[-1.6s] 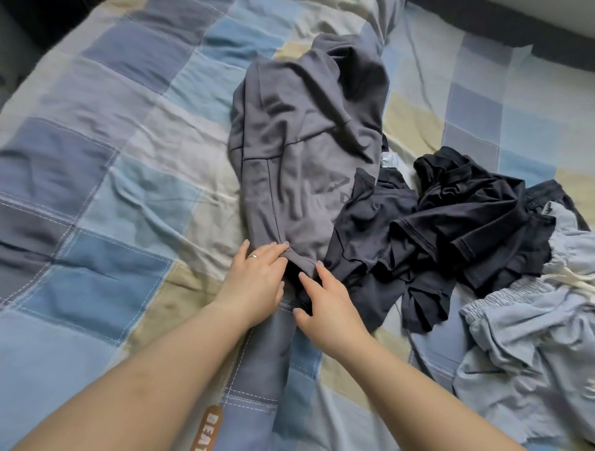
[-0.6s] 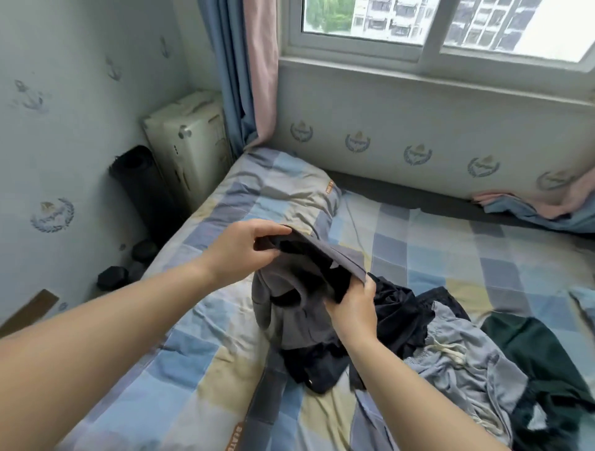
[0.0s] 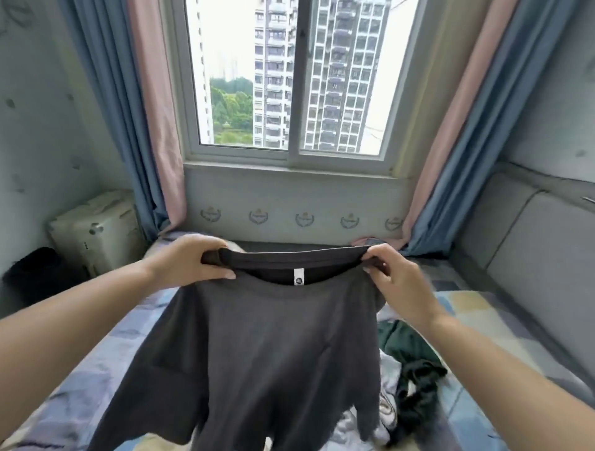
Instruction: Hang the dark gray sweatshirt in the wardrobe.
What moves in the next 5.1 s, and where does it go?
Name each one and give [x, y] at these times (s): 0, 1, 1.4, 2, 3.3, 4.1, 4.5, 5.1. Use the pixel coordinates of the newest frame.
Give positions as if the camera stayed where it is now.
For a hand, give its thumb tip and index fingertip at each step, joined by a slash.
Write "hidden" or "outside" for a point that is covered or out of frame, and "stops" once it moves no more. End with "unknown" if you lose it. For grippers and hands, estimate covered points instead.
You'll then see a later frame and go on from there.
left hand: [236, 280]/[238, 260] outside unknown

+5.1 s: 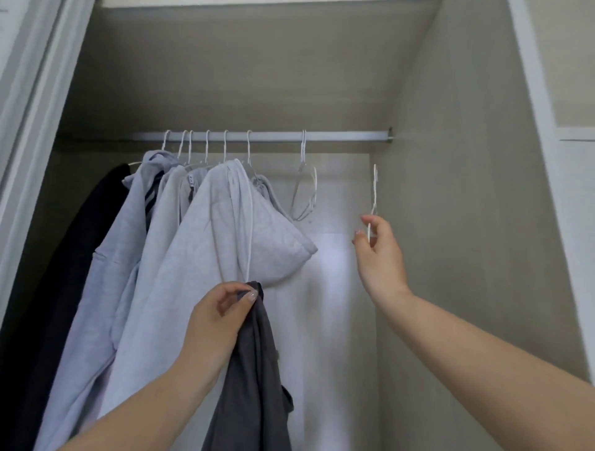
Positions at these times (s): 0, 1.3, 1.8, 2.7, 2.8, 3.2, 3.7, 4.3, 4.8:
dark gray sweatshirt: [251, 386] outside outside outside outside outside outside outside outside
white wire hanger: [372, 223] outside outside outside outside outside outside outside outside
left hand: [252, 295]/[256, 292] outside outside outside outside outside outside outside outside
right hand: [359, 230]/[358, 216] outside outside outside outside outside outside outside outside

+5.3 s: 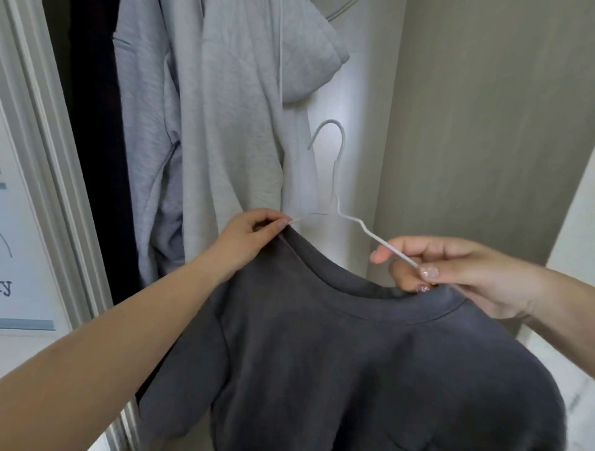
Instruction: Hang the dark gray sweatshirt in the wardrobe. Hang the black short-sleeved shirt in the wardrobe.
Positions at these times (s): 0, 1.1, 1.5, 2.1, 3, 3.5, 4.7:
dark gray sweatshirt: [344, 372] [303, 142] [291, 69] [302, 69] [268, 111] hidden hidden
white wire hanger: [339, 223] outside outside outside hidden hidden hidden
left hand: [284, 220]/[292, 220] [293, 5]/outside outside outside outside unknown
right hand: [408, 283]/[371, 269] [275, 19]/outside outside outside [57, 152]/[50, 99] unknown

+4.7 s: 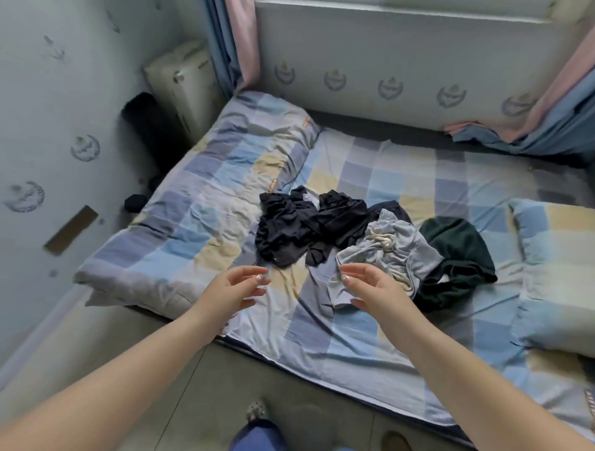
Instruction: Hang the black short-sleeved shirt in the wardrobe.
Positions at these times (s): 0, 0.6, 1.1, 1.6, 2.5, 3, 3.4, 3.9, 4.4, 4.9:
black short-sleeved shirt: [286, 228] [286, 228] [286, 228] [284, 227] [286, 209] [296, 201] [296, 157] [238, 185] [251, 240] outside
left hand: [260, 276]/[267, 272] [234, 227]/[238, 225] [254, 252]/[251, 242] [264, 247]/[262, 245] [283, 218]/[286, 209] [285, 173]/[283, 143] [252, 76]/[260, 83] [208, 16]/[214, 37] [184, 107]/[203, 97] unknown
right hand: [341, 276]/[339, 267] [286, 233]/[286, 232] [285, 253]/[298, 247] [278, 259]/[284, 256] [296, 204]/[292, 201] [307, 107]/[296, 96] [323, 20]/[301, 14] [191, 88]/[196, 21] [198, 74]/[165, 32] unknown

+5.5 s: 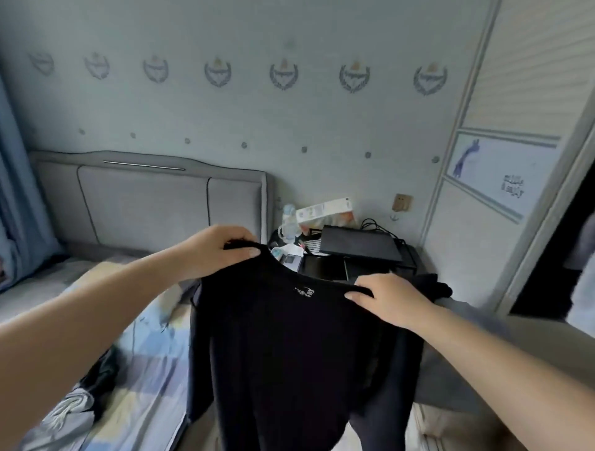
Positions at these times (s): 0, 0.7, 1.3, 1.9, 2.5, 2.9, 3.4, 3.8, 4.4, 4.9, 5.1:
black short-sleeved shirt: [297, 358] [410, 273] outside outside outside outside outside outside outside outside outside
left hand: [258, 249]/[261, 251] [390, 201]/[381, 196] [591, 118]/[571, 127] outside outside outside outside outside outside outside outside
right hand: [344, 292]/[353, 296] [506, 230]/[530, 238] outside outside outside outside outside outside outside outside outside

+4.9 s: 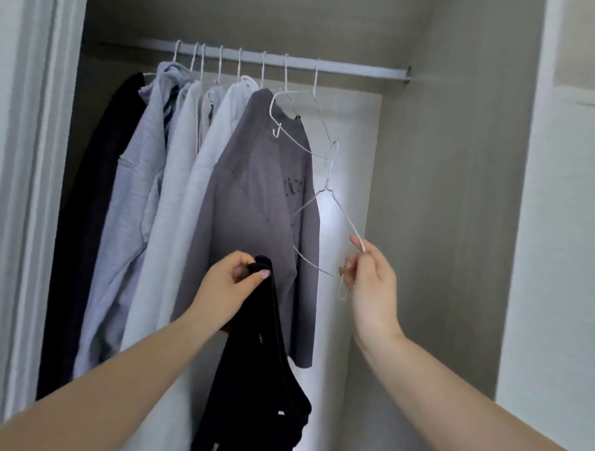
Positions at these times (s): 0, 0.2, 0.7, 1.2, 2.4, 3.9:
black short-sleeved shirt: [256, 372] outside outside outside outside outside
white wire hanger: [327, 232] [348, 318] outside outside outside outside
left hand: [266, 272]/[257, 273] [254, 344]/[243, 347] [188, 416]/[170, 426] outside [177, 449]/[206, 448] [286, 424]/[300, 435]
right hand: [363, 259]/[345, 241] [412, 344]/[383, 312] outside outside outside unknown

